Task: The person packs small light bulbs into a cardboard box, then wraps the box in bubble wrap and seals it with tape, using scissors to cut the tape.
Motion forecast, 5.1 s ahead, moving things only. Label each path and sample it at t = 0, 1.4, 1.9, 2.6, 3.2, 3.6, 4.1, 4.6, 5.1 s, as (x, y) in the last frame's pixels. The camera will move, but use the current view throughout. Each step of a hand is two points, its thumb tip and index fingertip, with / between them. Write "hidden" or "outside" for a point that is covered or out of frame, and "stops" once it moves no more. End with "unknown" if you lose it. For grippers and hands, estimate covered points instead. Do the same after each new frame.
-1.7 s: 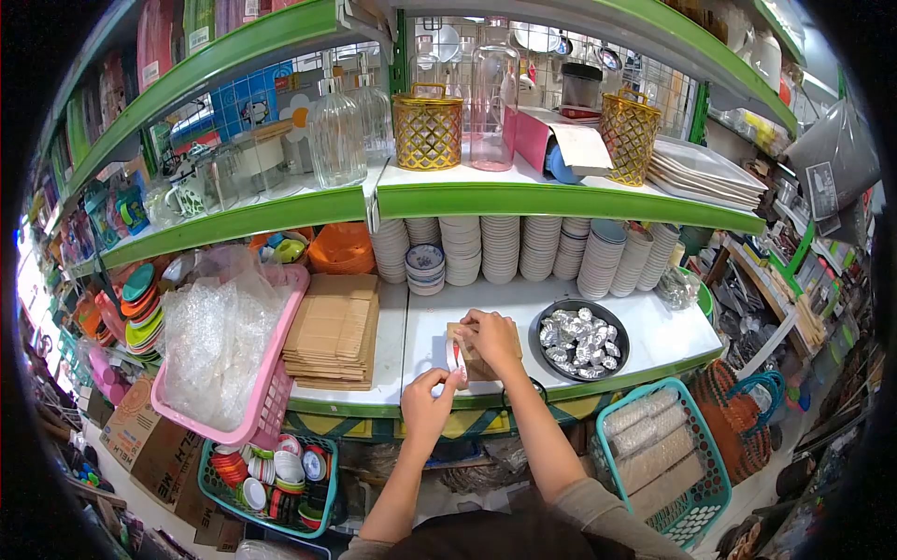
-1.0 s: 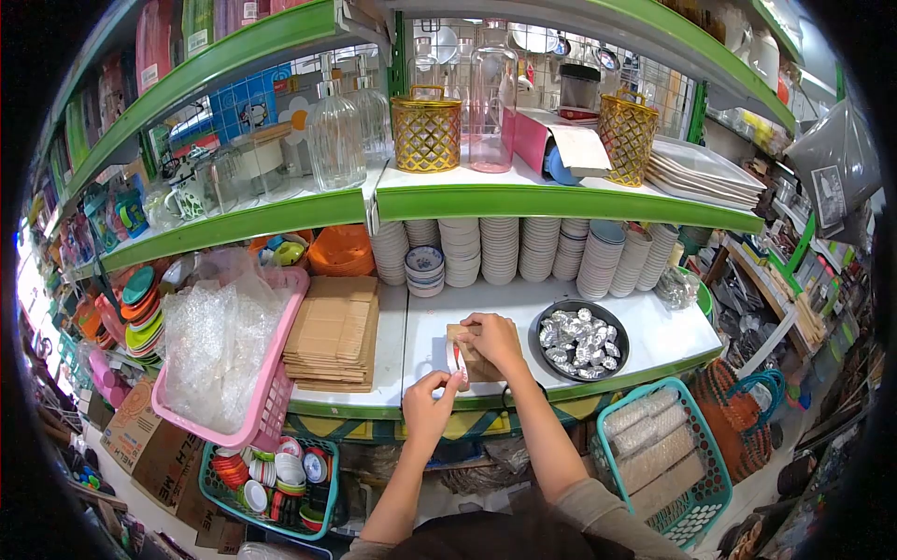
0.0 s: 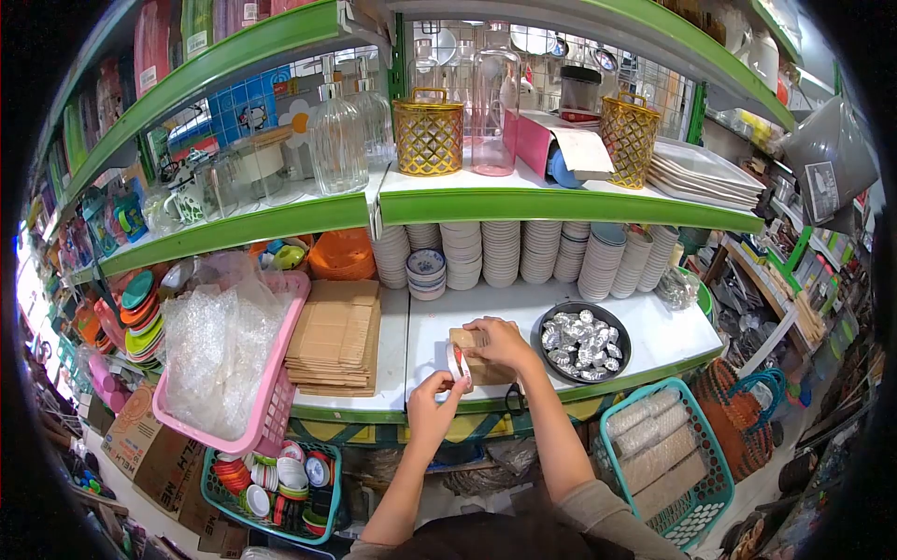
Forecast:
roll of clear tape: (458, 367) (458, 365) (460, 364) (457, 358) (460, 359) (459, 360) (460, 360) (429, 370) (411, 371)
black-handled scissors: (517, 393) (517, 393) (527, 385) (539, 364) (520, 361) (519, 359) (519, 359) (516, 359) (536, 365)
left hand: (464, 379)/(458, 384) (464, 377)/(460, 383) (468, 376)/(462, 379) (463, 373)/(459, 373) (465, 376)/(462, 374) (465, 377)/(461, 375) (463, 376)/(462, 373) (431, 374)/(428, 379) (402, 371)/(404, 360)
right hand: (465, 353)/(467, 328) (500, 325)/(498, 316) (520, 395)/(538, 380) (558, 381)/(558, 358) (541, 377)/(533, 356) (539, 371)/(527, 353) (539, 370)/(526, 355) (542, 369)/(530, 353) (535, 382)/(545, 366)

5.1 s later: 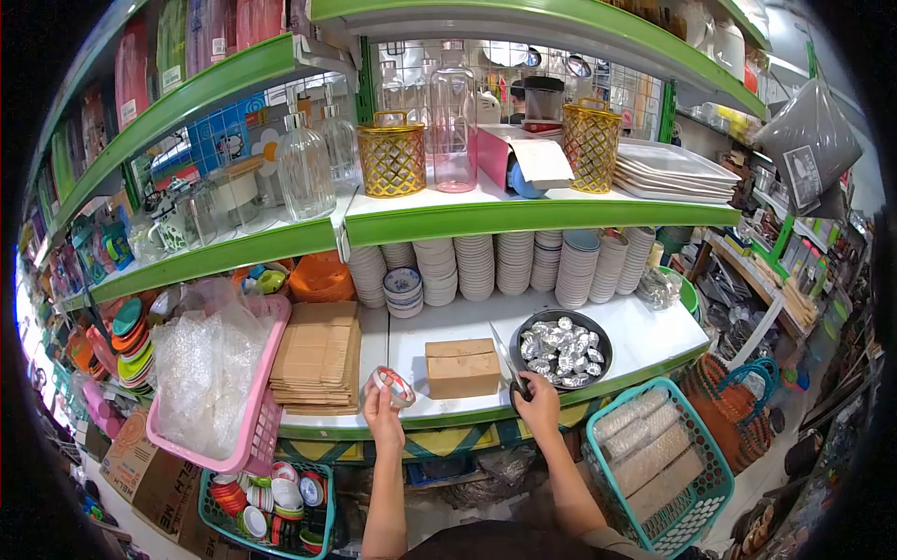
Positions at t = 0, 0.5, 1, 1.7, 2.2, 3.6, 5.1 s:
sheet of bubble wrap: hidden hidden hidden hidden hidden (216, 404) (343, 367)
left hand: (382, 388)/(383, 377) (416, 400)/(406, 391) (417, 406)/(410, 397) (424, 405)/(418, 396) (411, 403)/(408, 391) (250, 445)/(238, 447) (319, 367)/(320, 359)
right hand: (515, 392)/(524, 376) (518, 393)/(529, 378) (521, 392)/(531, 376) (519, 385)/(525, 365) (444, 391)/(442, 366) (250, 423)/(229, 408) (405, 353)/(447, 318)

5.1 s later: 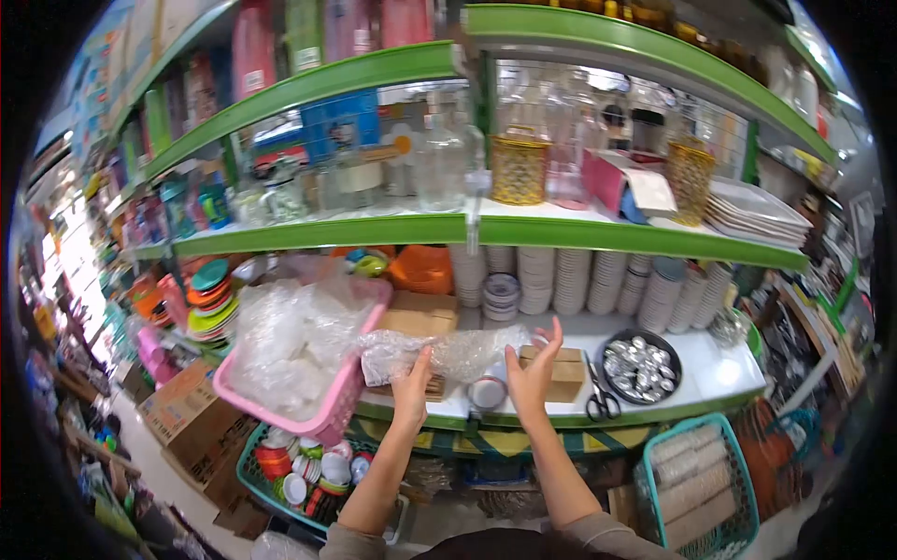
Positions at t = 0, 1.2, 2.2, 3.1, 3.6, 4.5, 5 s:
sheet of bubble wrap: (448, 353) (582, 367) (553, 388) (544, 359) (536, 341) (549, 363) (559, 355)
left hand: (425, 350)/(425, 343) (566, 376)/(563, 350) (538, 372)/(538, 361) (508, 326)/(510, 314) (497, 298)/(499, 289) (526, 324)/(516, 295) (536, 309)/(519, 278)
right hand: (509, 348)/(552, 321) (611, 362)/(612, 362) (588, 369)/(598, 365) (595, 373)/(591, 370) (583, 368)/(591, 356) (593, 345)/(604, 327) (591, 346)/(608, 322)

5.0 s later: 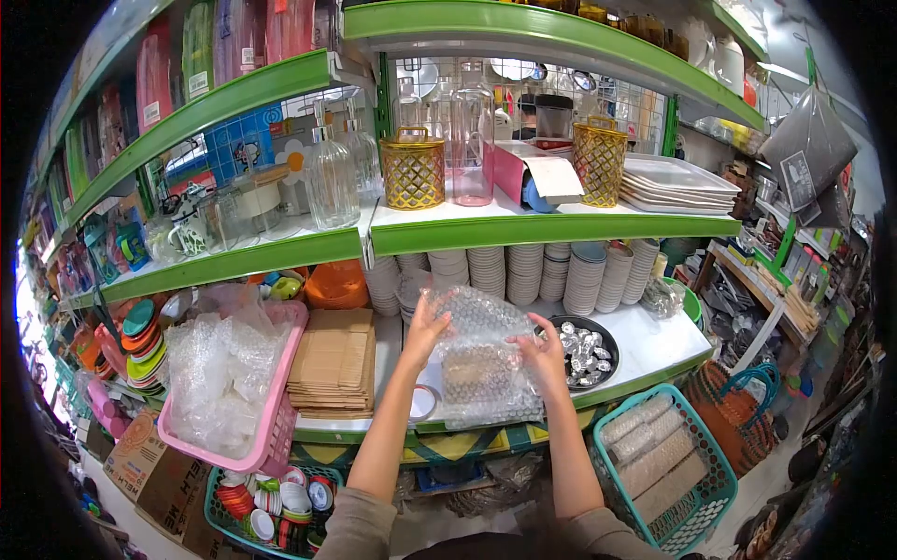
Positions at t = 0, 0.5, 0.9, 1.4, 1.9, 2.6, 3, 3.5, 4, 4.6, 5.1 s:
small brown cardboard box: (481, 374) (481, 374) (481, 374) (474, 374) (473, 381) (533, 372) (539, 371) (548, 353) (482, 385) (484, 378) (483, 375)
sheet of bubble wrap: (481, 356) (472, 349) (462, 341) (448, 334) (444, 337) (460, 364) (464, 374) (478, 379) stops
left hand: (449, 313)/(428, 283) (484, 354)/(445, 309) (469, 366)/(461, 338) (439, 346)/(455, 340) (438, 345)/(446, 332) (489, 410)/(489, 379) (498, 422)/(501, 392) (497, 433)/(509, 413) (491, 444)/(508, 425) (496, 448)/(512, 428) (491, 435)/(505, 419)
right hand: (511, 343)/(527, 315) (509, 358)/(513, 335) (508, 350)/(504, 351) (485, 395)/(487, 361) (470, 399)/(482, 372) (519, 396)/(538, 377) (526, 391)/(546, 374) (540, 379)/(565, 360) (492, 402)/(497, 374) stops

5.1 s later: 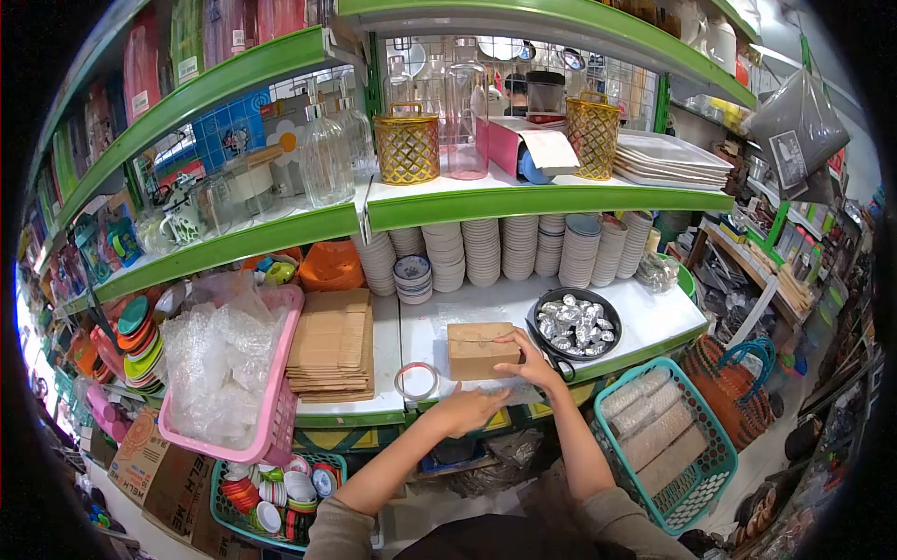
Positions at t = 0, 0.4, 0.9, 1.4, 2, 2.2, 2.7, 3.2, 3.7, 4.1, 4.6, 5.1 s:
small brown cardboard box: (484, 350) (483, 349) (490, 350) (489, 349) (483, 347) (482, 346) (483, 340) (485, 352) (489, 372) (489, 358) stops
sheet of bubble wrap: (481, 358) (482, 350) (493, 350) (492, 346) (484, 342) (482, 340) (483, 339) (484, 350) (487, 362) stops
left hand: (494, 410)/(507, 394) (495, 362)/(491, 365) (496, 341)/(492, 337) (497, 344)/(485, 335) (495, 361)/(489, 339) (502, 389)/(499, 350) (476, 351)/(487, 324) (473, 369)/(483, 343) (473, 387)/(485, 353) (475, 383)/(485, 340) stops
right hand: (496, 372)/(498, 343) (504, 356)/(497, 343) (532, 332)/(510, 336) (508, 354)/(507, 336) (509, 342)/(497, 332) (512, 338)/(499, 326) (510, 321)/(495, 316) (514, 326)/(496, 326) (509, 333)/(497, 335) (521, 311)/(499, 328) (530, 305)/(506, 321) (489, 354)/(494, 333)

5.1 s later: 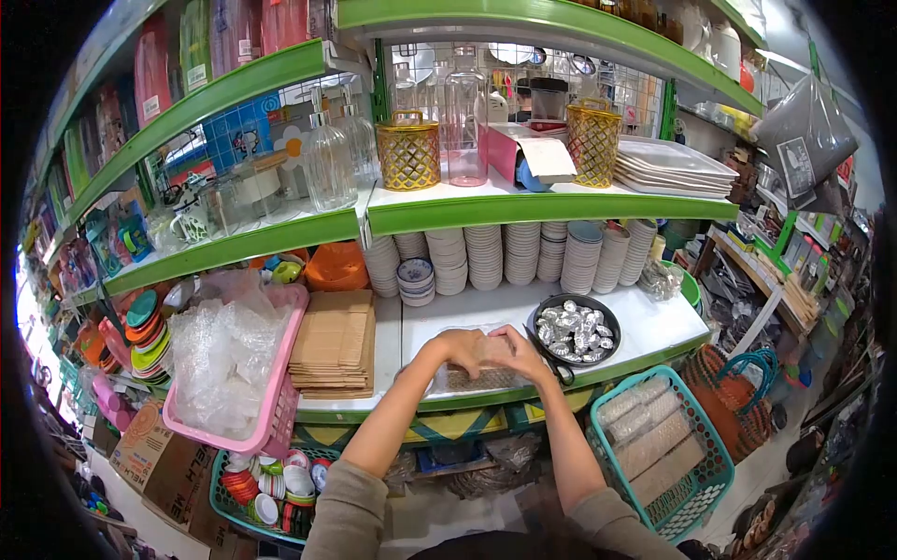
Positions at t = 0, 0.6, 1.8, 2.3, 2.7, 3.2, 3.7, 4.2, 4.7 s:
small brown cardboard box: (484, 360) (485, 360) (482, 359) (477, 350) (478, 353) (477, 363) (475, 366) (471, 363) (482, 380)
sheet of bubble wrap: (484, 361) (486, 361) (482, 359) (477, 351) (478, 355) (477, 364) (475, 367) (471, 365) (482, 381)
left hand: (471, 379)/(477, 343) (476, 381)/(471, 332) (474, 342)/(445, 341) (474, 329)/(437, 344) (477, 333)/(449, 344) (480, 340)/(448, 329) (480, 348)/(434, 316) (485, 374)/(441, 368) (490, 397)/(458, 369)
right hand: (486, 357)/(492, 336) (494, 382)/(492, 340) (496, 339)/(515, 338) (490, 323)/(494, 323) (495, 332)/(497, 335) (495, 344)/(500, 348) (495, 350)/(497, 357) (501, 361)/(500, 356) (513, 389)/(511, 373)

